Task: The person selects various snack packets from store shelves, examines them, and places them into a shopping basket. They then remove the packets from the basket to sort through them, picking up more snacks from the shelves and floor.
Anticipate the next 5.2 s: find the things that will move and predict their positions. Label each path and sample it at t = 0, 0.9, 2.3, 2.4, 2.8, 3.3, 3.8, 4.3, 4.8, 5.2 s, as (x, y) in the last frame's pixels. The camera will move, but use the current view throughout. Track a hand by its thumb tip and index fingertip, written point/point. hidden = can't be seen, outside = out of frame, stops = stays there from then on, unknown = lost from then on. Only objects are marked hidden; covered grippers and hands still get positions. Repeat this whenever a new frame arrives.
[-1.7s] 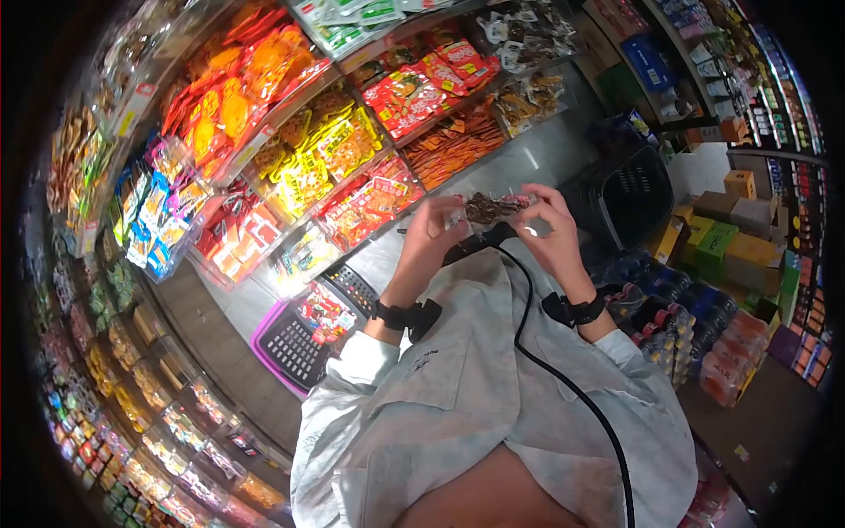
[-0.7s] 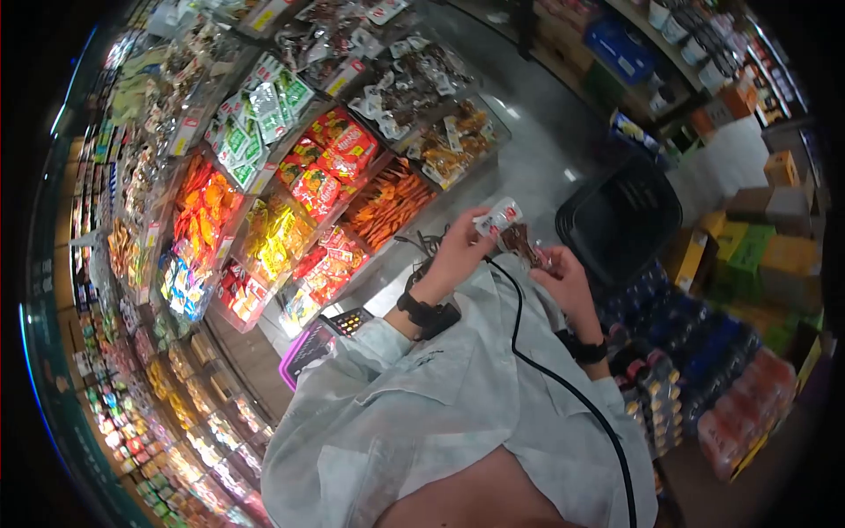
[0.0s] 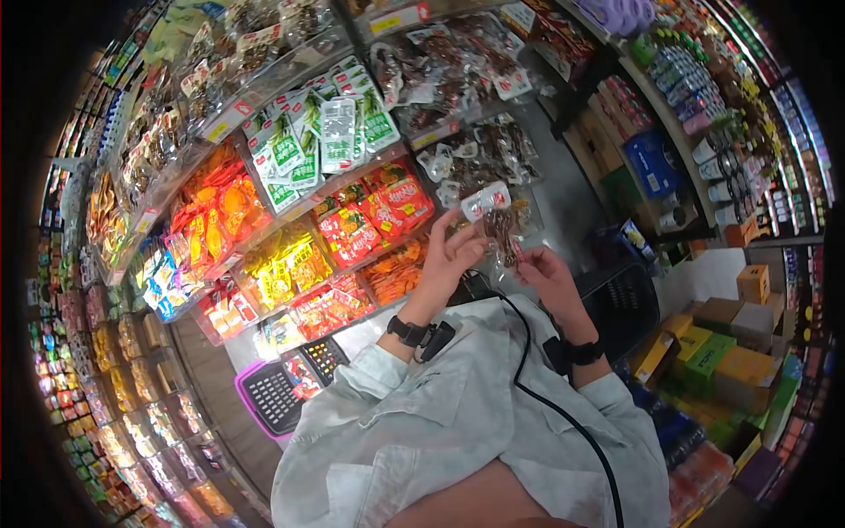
clear packet of dark dried meat with red-white label: (498, 222) (451, 63) hidden hidden hidden hidden hidden hidden hidden hidden
left hand: (479, 246)/(461, 210) (439, 217)/(432, 205) (380, 385)/(385, 383) (374, 414)/(378, 411) (369, 455)/(372, 451) (354, 490)/(358, 488) (311, 468)/(315, 465) (292, 459)/(298, 458) (310, 442)/(309, 441) (307, 437)/(307, 436)
right hand: (522, 266)/(520, 261) (457, 67)/(457, 60) (540, 373)/(544, 372) (526, 370)/(529, 372) (487, 382)/(488, 381) (409, 402)/(412, 401) (340, 367)/(342, 364) (273, 378)/(274, 375) (280, 387)/(283, 384) (297, 371)/(294, 367)

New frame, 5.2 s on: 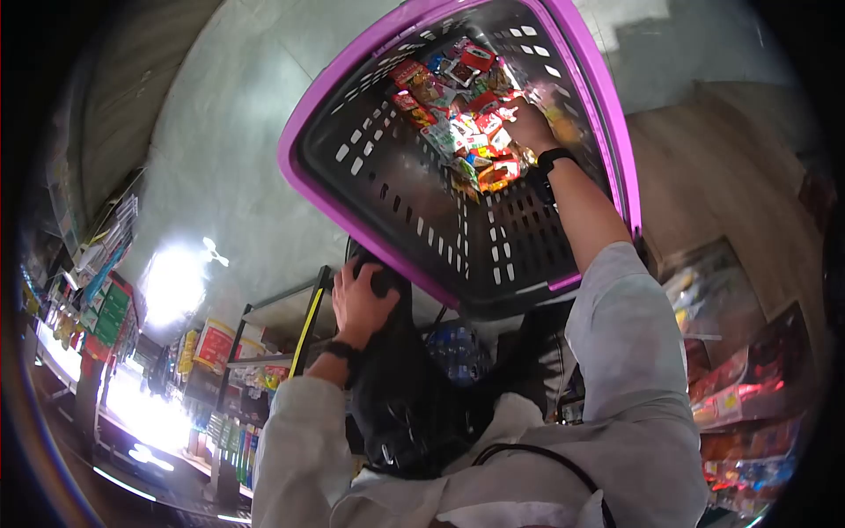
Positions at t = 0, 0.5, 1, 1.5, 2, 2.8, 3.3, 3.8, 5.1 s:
small red and white snack packet: hidden (480, 114) (504, 173) (528, 191) (542, 300) outside outside outside outside
yellow snack packet: hidden hidden hidden hidden (507, 137) outside hidden hidden hidden
red hotpot snack packet: hidden hidden hidden (500, 151) (476, 154) outside outside outside outside
red hotpot snack packet: hidden hidden hidden hidden (474, 191) outside hidden hidden hidden
clear braised meat packet with white label: hidden hidden hidden (507, 204) (495, 219) outside outside outside outside
left hand: (391, 293)/(378, 269) (392, 285)/(378, 266) (393, 282)/(379, 262) (392, 289)/(382, 273) (390, 287)/(380, 274) outside outside outside outside
right hand: (505, 124)/(509, 108) (480, 129)/(485, 91) (508, 154)/(500, 139) (512, 161)/(521, 145) (504, 165)/(508, 154) outside outside outside outside

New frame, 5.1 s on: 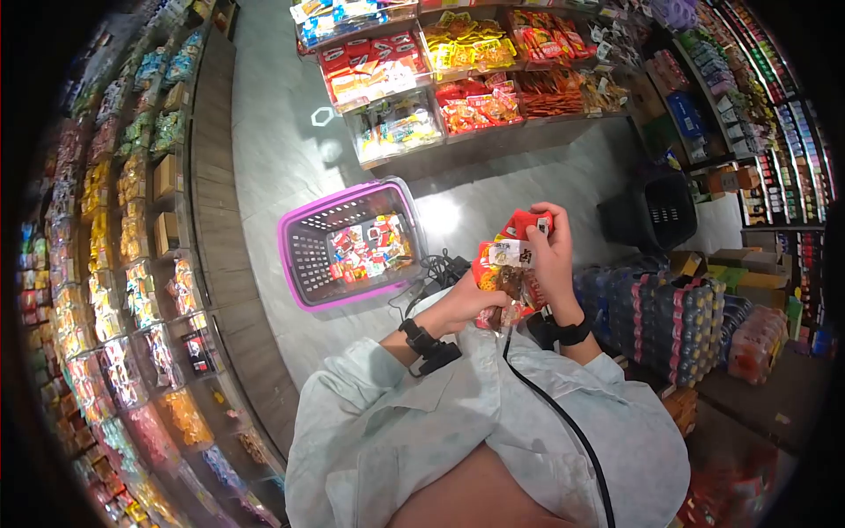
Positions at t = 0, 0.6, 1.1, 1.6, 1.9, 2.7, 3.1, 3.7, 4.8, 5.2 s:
small red and white snack packet: (531, 227) (647, 219) (631, 222) (550, 146) (493, 123) (417, 70) (387, 43) hidden hidden hidden
yellow snack packet: hidden (606, 206) (650, 212) (529, 131) (439, 119) (383, 104) (374, 100) (448, 100) (681, 172) (686, 205)
red hotpot snack packet: (518, 290) (606, 231) (641, 233) (532, 154) (451, 138) (404, 111) (395, 106) (457, 123) (663, 183) (685, 179)
red hotpot snack packet: hidden hidden hidden hidden hidden hidden hidden (451, 153) (655, 197) (669, 187)
clear braised meat packet with white label: (504, 277) (582, 228) (621, 222) (500, 158) (421, 150) (385, 131) (380, 127) (422, 137) (645, 169) (668, 163)
left hand: (507, 302)/(516, 274) (589, 245)/(586, 231) (623, 241)/(623, 217) (509, 174)/(508, 158) (430, 159)/(428, 145) (402, 132)/(395, 131) (398, 126)/(388, 124) (431, 151)/(432, 133) (648, 184)/(647, 173) (667, 173)/(669, 170)
right hand: (531, 223)/(535, 208) (651, 216)/(647, 211) (638, 225)/(630, 221) (553, 140)/(544, 137) (494, 116)/(489, 119) (419, 63)/(411, 62) (401, 37)/(392, 39) (455, 105)/(447, 111) (684, 180)/(684, 172) (681, 204)/(683, 193)

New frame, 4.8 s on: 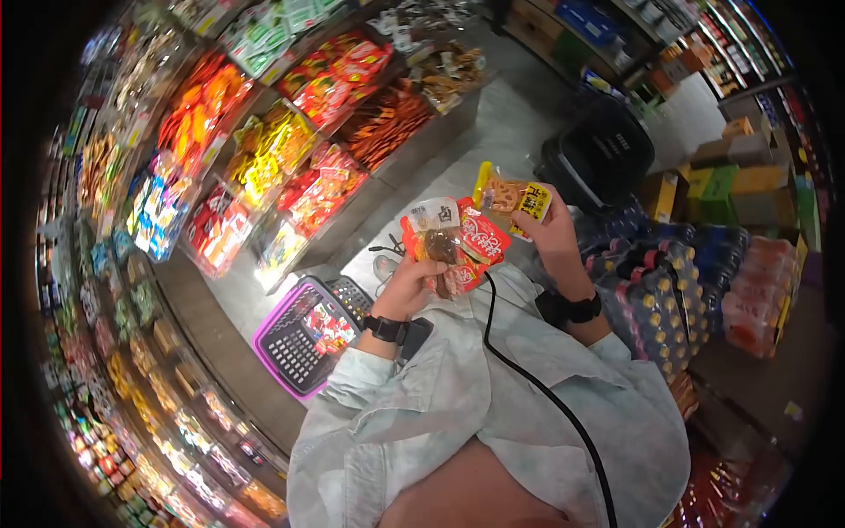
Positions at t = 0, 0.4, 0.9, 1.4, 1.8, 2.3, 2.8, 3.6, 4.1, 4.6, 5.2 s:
yellow snack packet: (511, 199) (554, 224) (318, 217) (271, 223) (237, 139) hidden hidden hidden hidden hidden hidden
red hotpot snack packet: (481, 239) (512, 217) (315, 254) (260, 232) (248, 154) (248, 199) (264, 259) (392, 202) (519, 178) (497, 163) (316, 89)
orange snack packet: hidden hidden hidden hidden hidden hidden hidden (328, 237) (462, 199) (428, 178) (322, 129)
red hotpot snack packet: (466, 273) (480, 252) (316, 289) (262, 263) (263, 270) (264, 279) (265, 288) (378, 253) (474, 226) hidden hidden
clear braised meat packet with white label: (438, 242) (472, 212) (289, 270) (245, 250) (232, 178) (236, 224) (251, 275) (344, 226) (445, 203) (452, 175) (308, 141)
left hand: (442, 268)/(450, 238) (468, 235)/(481, 217) (293, 289)/(296, 256) (249, 264)/(254, 243) (236, 189)/(239, 182) (243, 234)/(247, 225) (252, 290)/(258, 266) (352, 249)/(355, 228) (450, 226)/(456, 205) (452, 197)/(459, 181) (318, 145)/(321, 133)
right hand: (516, 212)/(522, 191) (544, 228)/(544, 207) (332, 218)/(322, 217) (278, 237)/(267, 226) (265, 150)/(260, 140) (281, 185)/(278, 181) (265, 250)/(269, 245) (397, 199)/(401, 178) (528, 168)/(517, 160) (500, 167)/(497, 158) (335, 75)/(339, 70)

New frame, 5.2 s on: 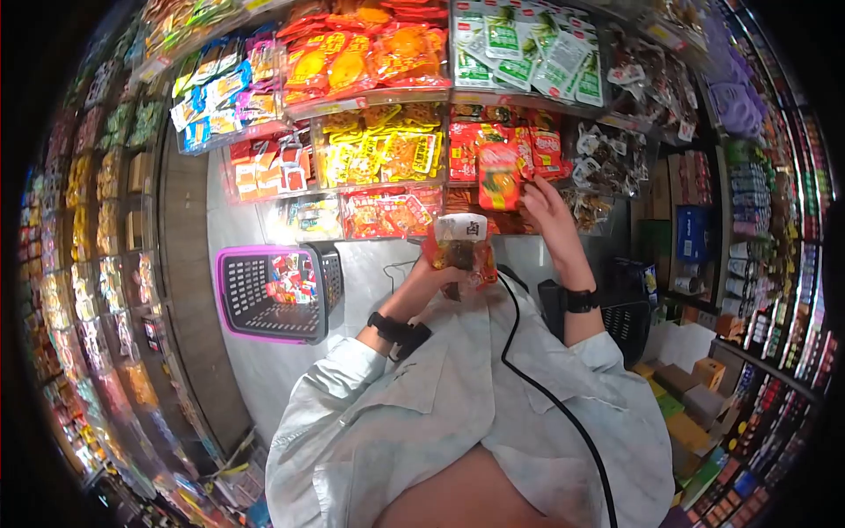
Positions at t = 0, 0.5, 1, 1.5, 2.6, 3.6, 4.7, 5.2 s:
orange snack packet: (481, 256) (533, 233) (594, 291) (577, 305) (419, 91) hidden hidden hidden
orange snack packet: hidden hidden (552, 302) (529, 316) (359, 302) (372, 247) (447, 249) (355, 95)
red hotpot snack packet: hidden hidden hidden hidden (380, 295) (381, 290) (410, 296) (342, 227)
clear braised meat packet with white label: (458, 251) (512, 239) (572, 297) (552, 312) (375, 284) (358, 270) (405, 267) (336, 220)
left hand: (467, 273)/(475, 253) (513, 264)/(520, 242) (574, 317)/(574, 299) (553, 336)/(555, 317) (396, 300)/(389, 275) (374, 291)/(376, 263) (407, 288)/(419, 271) (340, 247)/(349, 228)
right hand: (532, 196)/(533, 181) (538, 254)/(529, 237) (587, 303)/(581, 284) (568, 319)/(562, 297) (433, 109)/(429, 82) (392, 253)/(375, 243) (457, 268)/(461, 245) (374, 116)/(378, 106)

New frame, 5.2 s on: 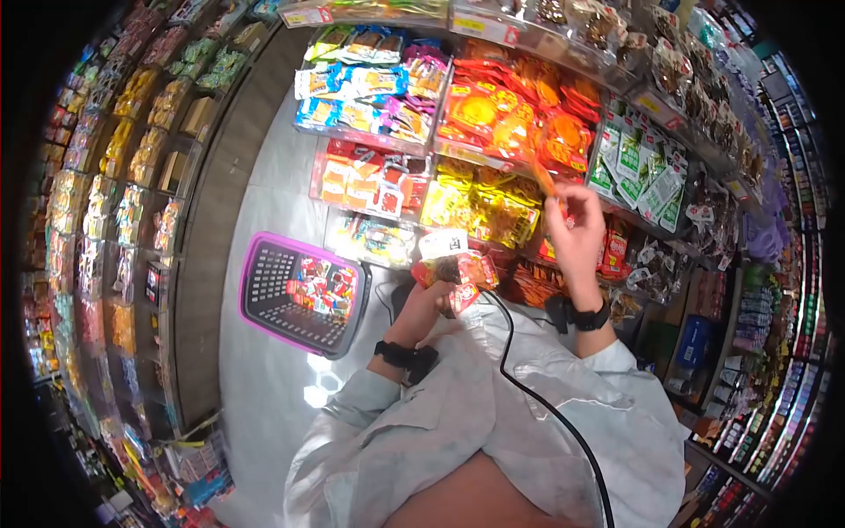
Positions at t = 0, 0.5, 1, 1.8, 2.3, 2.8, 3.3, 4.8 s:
orange snack packet: (541, 176) (461, 93) hidden hidden hidden hidden hidden hidden
red hotpot snack packet: (465, 277) (336, 228) (369, 233) (569, 389) (583, 418) (600, 376) (616, 252) hidden
clear braised meat packet with white label: (448, 265) (348, 217) (387, 223) (549, 350) (569, 389) (575, 362) (577, 272) (642, 325)
left hand: (447, 292)/(457, 276) (346, 239)/(358, 224) (378, 240)/(399, 226) (541, 368)/(547, 357) (569, 408)/(574, 396) (571, 379)/(579, 369) (579, 290)/(588, 278) (634, 340)/(633, 324)
right hand: (551, 201)/(559, 196) (471, 122)/(467, 108) (424, 254)/(430, 242) (562, 396)/(563, 385) (566, 427)/(568, 417) (590, 385)/(588, 377) (606, 308)/(606, 296) (639, 349)/(637, 349)

